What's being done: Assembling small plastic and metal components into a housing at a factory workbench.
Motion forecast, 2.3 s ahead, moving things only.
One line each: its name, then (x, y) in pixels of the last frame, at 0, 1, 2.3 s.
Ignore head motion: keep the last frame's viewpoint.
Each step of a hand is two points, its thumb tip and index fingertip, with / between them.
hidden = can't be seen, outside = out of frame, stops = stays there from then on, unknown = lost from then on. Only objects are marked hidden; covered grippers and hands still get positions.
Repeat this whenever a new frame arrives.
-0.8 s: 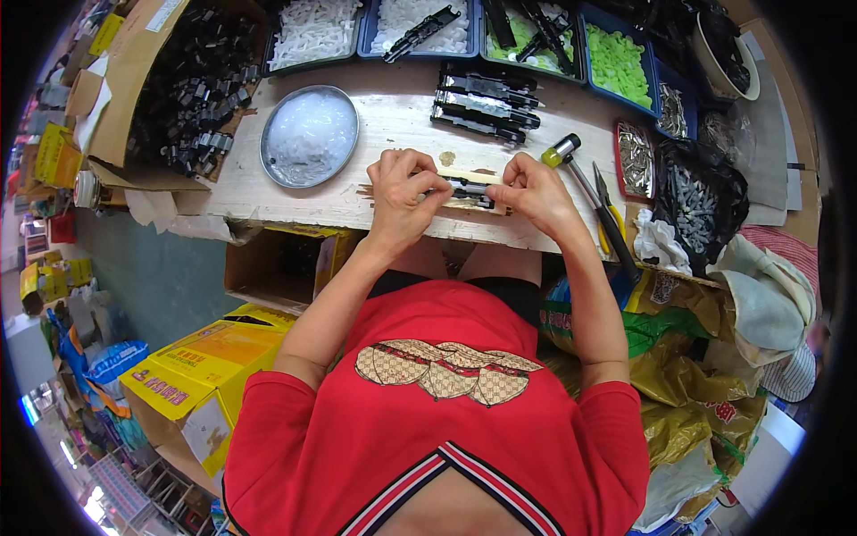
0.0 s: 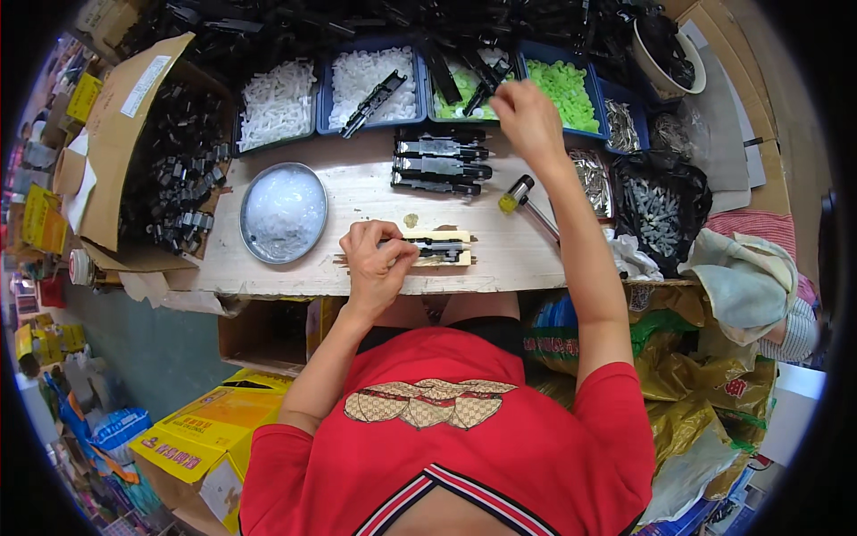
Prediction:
long black plastic housing cover: (483, 90) (503, 54) (383, 246)
right hand: (491, 105)/(500, 100) (522, 48)/(520, 39) (393, 255)/(386, 235)

